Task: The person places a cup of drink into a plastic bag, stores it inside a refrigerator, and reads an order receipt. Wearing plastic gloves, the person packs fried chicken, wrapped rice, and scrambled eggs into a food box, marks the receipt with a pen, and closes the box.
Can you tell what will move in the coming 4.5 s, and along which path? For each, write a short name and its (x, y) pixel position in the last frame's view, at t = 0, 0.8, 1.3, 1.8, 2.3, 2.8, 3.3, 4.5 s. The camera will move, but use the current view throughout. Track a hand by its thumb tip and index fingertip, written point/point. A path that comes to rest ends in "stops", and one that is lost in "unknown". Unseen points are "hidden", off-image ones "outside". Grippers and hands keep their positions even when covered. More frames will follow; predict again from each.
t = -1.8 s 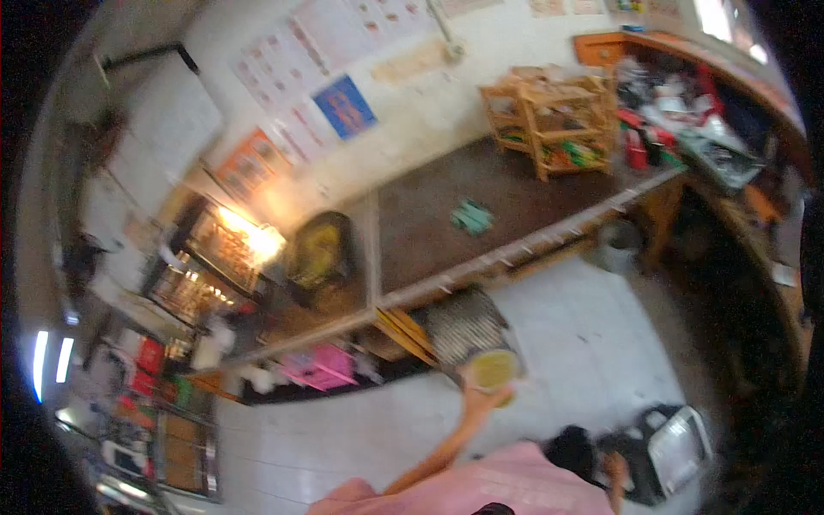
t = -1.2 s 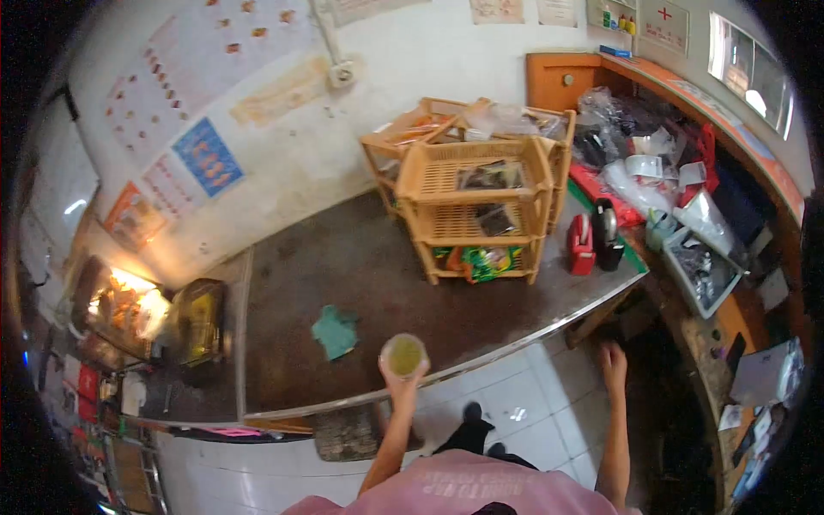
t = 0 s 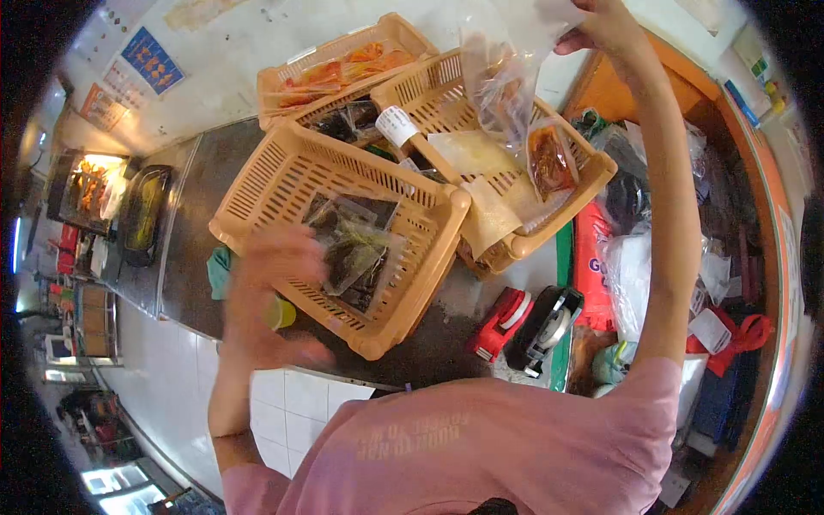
crumpled clear plastic packet: (505, 71) (492, 139) (492, 139) hidden hidden hidden hidden hidden
left hand: (329, 326)/(313, 267) (406, 336)/(401, 295) (369, 395)/(350, 369) (293, 480)/(295, 476) (201, 456)/(203, 453) (173, 418)/(174, 413) (152, 375)/(154, 373) (151, 293)/(147, 288)
right hand: (546, 6)/(546, 17) (638, 420)/(637, 413) (477, 489)/(478, 484) (352, 454)/(354, 449) (217, 412)/(221, 411) (198, 373)/(203, 375) (159, 318)/(160, 318) (157, 287)/(159, 283)

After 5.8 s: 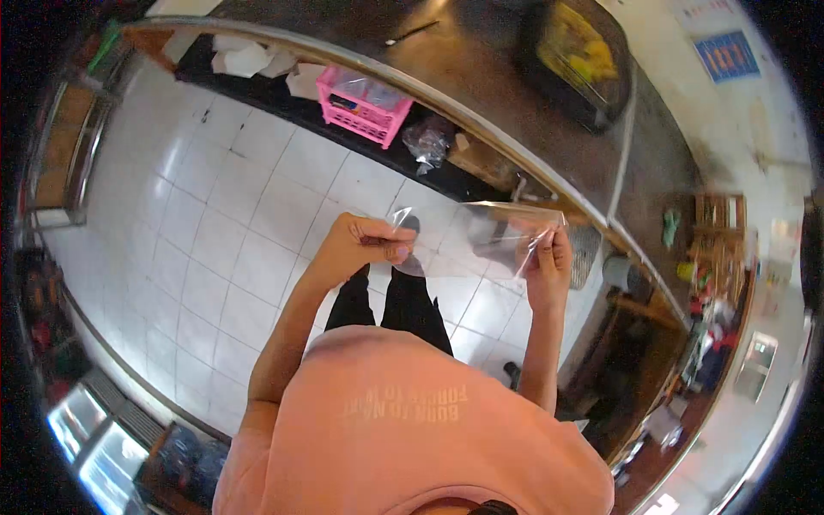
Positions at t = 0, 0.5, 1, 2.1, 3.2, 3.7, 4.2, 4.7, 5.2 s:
narrow clear plastic bag: (476, 239) (578, 404) (588, 434) (692, 325) (719, 280) (725, 262) (719, 260) (716, 259) (714, 264)
left hand: (405, 250)/(407, 237) (556, 402)/(556, 391) (593, 433)/(589, 429) (693, 333)/(701, 329) (715, 288)/(726, 280) (721, 269)/(719, 263) (717, 264)/(715, 263) (711, 263)/(709, 260) (716, 254)/(713, 255)
right hand: (553, 229)/(537, 236) (617, 401)/(605, 398) (595, 439)/(592, 438) (686, 339)/(690, 331) (714, 295)/(720, 285) (719, 285)/(724, 279) (715, 276)/(712, 272) (713, 275)/(711, 275) (711, 283)/(717, 268)

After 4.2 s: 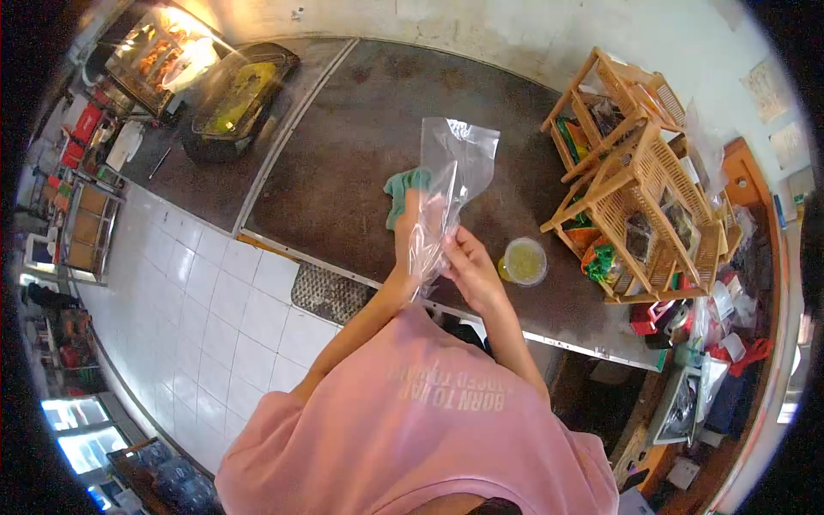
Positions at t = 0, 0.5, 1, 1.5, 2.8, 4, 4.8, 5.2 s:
plastic cup of yellow drink: (521, 261) (521, 261) (521, 261) (521, 261) (528, 270) (529, 280) (515, 259) (515, 259)
narrow clear plastic bag: (448, 193) (449, 198) (415, 212) (446, 206) (503, 260) (525, 272) (509, 259) (505, 258)
left hand: (442, 206)/(433, 208) (437, 215)/(428, 212) (397, 187)/(385, 194) (425, 199)/(418, 176) (501, 232)/(498, 224) (486, 280)/(486, 274) (508, 230)/(506, 228) (502, 232)/(495, 227)
right hand: (448, 239)/(436, 233) (447, 239)/(448, 241) (435, 262)/(473, 218) (482, 223)/(491, 212) (563, 280)/(547, 261) (530, 282)/(556, 269) (534, 275)/(533, 270) (541, 282)/(537, 272)

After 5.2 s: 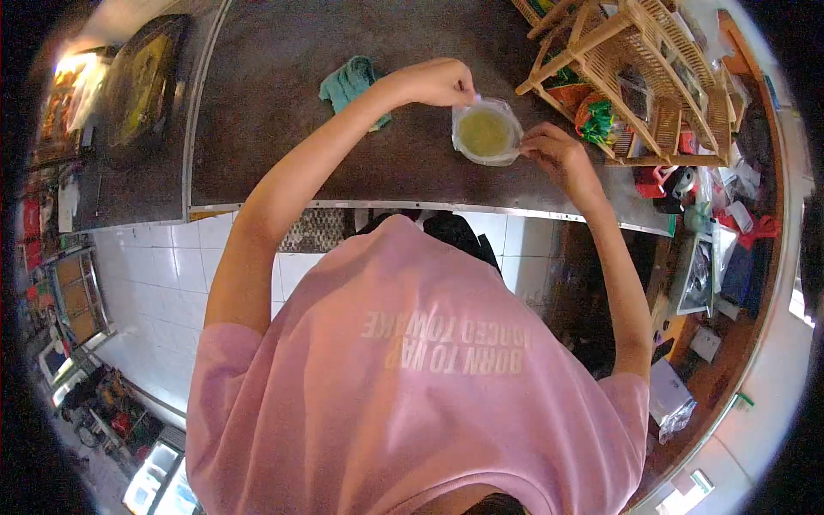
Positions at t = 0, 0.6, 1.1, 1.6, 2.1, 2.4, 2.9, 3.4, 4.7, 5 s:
narrow clear plastic bag: (485, 133) (518, 114) (505, 131) (508, 139) (501, 135) (504, 127) (499, 133) stops
printed order receipt: hidden hidden hidden hidden hidden hidden hidden hidden (645, 450) (632, 465)
left hand: (473, 103)/(463, 99) (517, 65)/(537, 67) (509, 114)/(517, 101) (517, 118)/(518, 114) (510, 115)/(511, 111) (498, 91)/(492, 88) (492, 88)/(485, 74) (649, 338)/(656, 333) (625, 456)/(632, 454) (625, 452)/(632, 447)
right hand: (538, 155)/(530, 143) (604, 115)/(588, 109) (528, 117)/(528, 101) (522, 125)/(524, 120) (527, 134)/(530, 118) (522, 174)/(519, 166) (514, 193)/(571, 175) (594, 374)/(597, 370) (643, 453)/(641, 452) (627, 472)/(627, 467)

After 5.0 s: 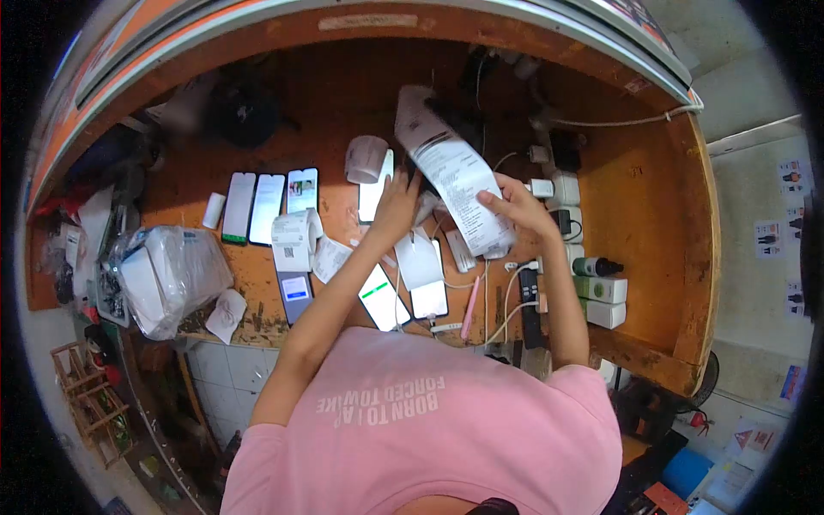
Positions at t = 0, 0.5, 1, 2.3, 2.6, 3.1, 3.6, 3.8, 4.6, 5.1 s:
plastic cup of yellow drink: (149, 466) (149, 466) (149, 466) (149, 466) (149, 466) (149, 466) (149, 466) (149, 466) (137, 446) (123, 423)
narrow clear plastic bag: (149, 466) (149, 466) (149, 466) (149, 466) (149, 466) (149, 466) (149, 466) (149, 466) (137, 445) (123, 422)
printed order receipt: (453, 178) (374, 274) (241, 396) (205, 401) (261, 431) (237, 430) (164, 458) (160, 478) outside outside
left hand: (426, 201)/(416, 175) (325, 229)/(345, 187) (170, 364)/(177, 327) (152, 375)/(165, 357) (236, 422)/(244, 410) (212, 409)/(211, 398) (150, 462)/(152, 455) (156, 488)/(157, 480) outside outside
right hand: (478, 200)/(471, 189) (397, 319)/(397, 272) (288, 431)/(279, 378) (300, 401)/(274, 349) (252, 410)/(222, 377) (226, 397)/(218, 392) (171, 305)/(159, 265) (178, 480)/(158, 458) (141, 461)/(133, 452) (130, 408)/(126, 396)

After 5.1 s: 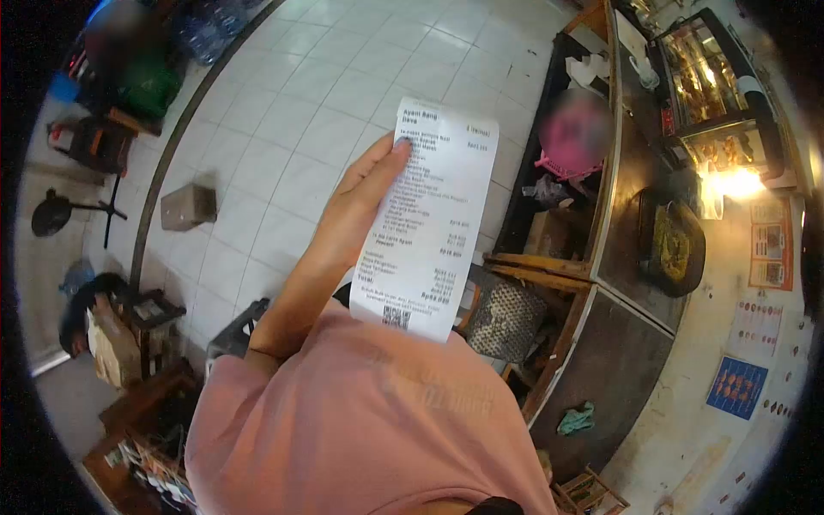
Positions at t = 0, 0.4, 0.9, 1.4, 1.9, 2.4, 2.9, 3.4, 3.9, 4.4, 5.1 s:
plastic cup of yellow drink: (556, 399) (550, 421) (500, 246) (505, 292) (553, 99) outside outside (584, 89) (547, 11) outside outside
narrow clear plastic bag: (556, 399) (550, 421) (503, 244) (508, 292) (557, 97) outside outside (583, 85) (550, 6) outside outside
printed order receipt: (424, 219) (439, 180) (430, 315) (433, 195) (419, 147) (378, 68) (403, 74) (466, 21) (477, 7) (454, 11) (604, 141)
glass refrigerator door: hidden hidden hidden outside outside outside outside (677, 21) (678, 43) (678, 43) (696, 126)
left hand: (405, 144)/(432, 138) (405, 143)/(444, 135) (363, 272)/(401, 213) (374, 171)/(407, 132) (356, 128)/(381, 92) (323, 70)/(325, 54) (359, 68)/(348, 57) outside outside (405, 3)/outside (585, 114)/(592, 110)
right hand: (526, 401)/(528, 408) (520, 387)/(527, 394) (497, 232)/(518, 198) (503, 280)/(523, 258) (556, 93)/(579, 68) outside outside (581, 85)/(612, 63) (527, 12)/(548, 1) outside (711, 137)/(709, 129)

